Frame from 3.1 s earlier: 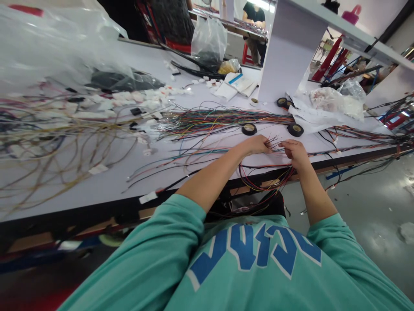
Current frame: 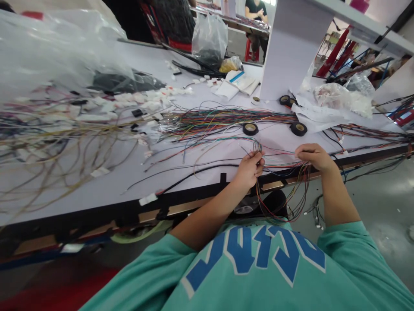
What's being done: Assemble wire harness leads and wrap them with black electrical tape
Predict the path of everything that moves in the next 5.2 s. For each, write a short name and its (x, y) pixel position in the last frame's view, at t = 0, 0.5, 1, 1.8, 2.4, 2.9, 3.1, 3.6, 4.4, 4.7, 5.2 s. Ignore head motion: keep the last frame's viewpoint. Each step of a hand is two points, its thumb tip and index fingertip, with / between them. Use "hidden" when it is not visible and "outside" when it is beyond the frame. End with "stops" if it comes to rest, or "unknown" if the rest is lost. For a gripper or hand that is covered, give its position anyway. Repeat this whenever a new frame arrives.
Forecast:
bunch of multicolored harness leads: (281, 166) (283, 165) (287, 165) (281, 163) (259, 158) (275, 158) (268, 161) (269, 162) (264, 163) (249, 159) (242, 163)
left hand: (262, 153)/(263, 154) (263, 152)/(264, 153) (263, 153)/(264, 151) (269, 150)/(258, 153) (248, 135)/(244, 130) (252, 141)/(245, 140) (251, 149)/(245, 140) (248, 150)/(247, 144) (238, 138)/(241, 135) (235, 144)/(241, 137) (222, 147)/(231, 143)
right hand: (298, 154)/(297, 157) (325, 147)/(328, 153) (339, 140)/(345, 149) (297, 123)/(298, 123) (259, 150)/(261, 154) (316, 113)/(313, 126) (290, 135)/(296, 140) (299, 125)/(301, 139) (295, 146)/(294, 151) (258, 159)/(257, 156) (255, 127)/(257, 137)

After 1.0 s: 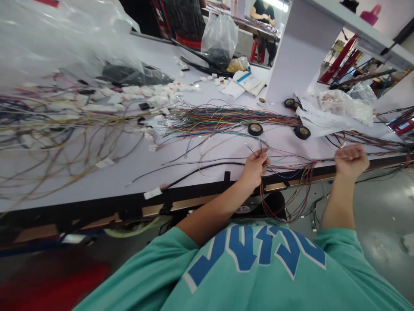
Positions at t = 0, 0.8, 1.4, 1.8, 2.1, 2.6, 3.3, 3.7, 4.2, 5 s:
bunch of multicolored harness leads: (290, 168) (284, 165) (264, 159) (280, 160) (272, 163) (272, 164) (268, 165) (254, 159) (247, 163) (258, 162)
left hand: (267, 155)/(269, 152) (274, 152)/(263, 154) (254, 136)/(251, 131) (257, 142)/(250, 140) (256, 150)/(250, 140) (252, 150)/(251, 144) (243, 138)/(246, 136) (240, 144)/(247, 138) (228, 146)/(237, 142) (220, 142)/(220, 145)
right hand: (342, 146)/(347, 155) (301, 127)/(302, 127) (264, 151)/(266, 155) (322, 119)/(318, 131) (296, 138)/(301, 144) (304, 129)/(305, 143) (300, 150)/(299, 154) (264, 160)/(262, 157) (263, 129)/(263, 138) (333, 106)/(324, 124)

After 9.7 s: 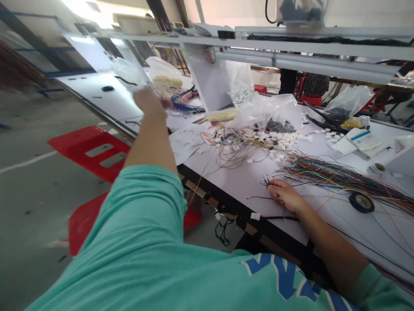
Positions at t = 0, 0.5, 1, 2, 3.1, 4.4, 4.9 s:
bunch of multicolored harness leads: (277, 188) (277, 190) (287, 189) (295, 204) (343, 211) (313, 220) (328, 224)
thin lead with orange-and-white connector: hidden hidden (265, 88) (278, 194) (345, 191) (249, 149) (249, 149)
right hand: (267, 188)/(270, 189) (267, 189)/(271, 189) (274, 181)/(278, 181) (287, 183)/(283, 184) (377, 167)/(364, 172) (311, 180)/(298, 190) (322, 200)/(320, 197)

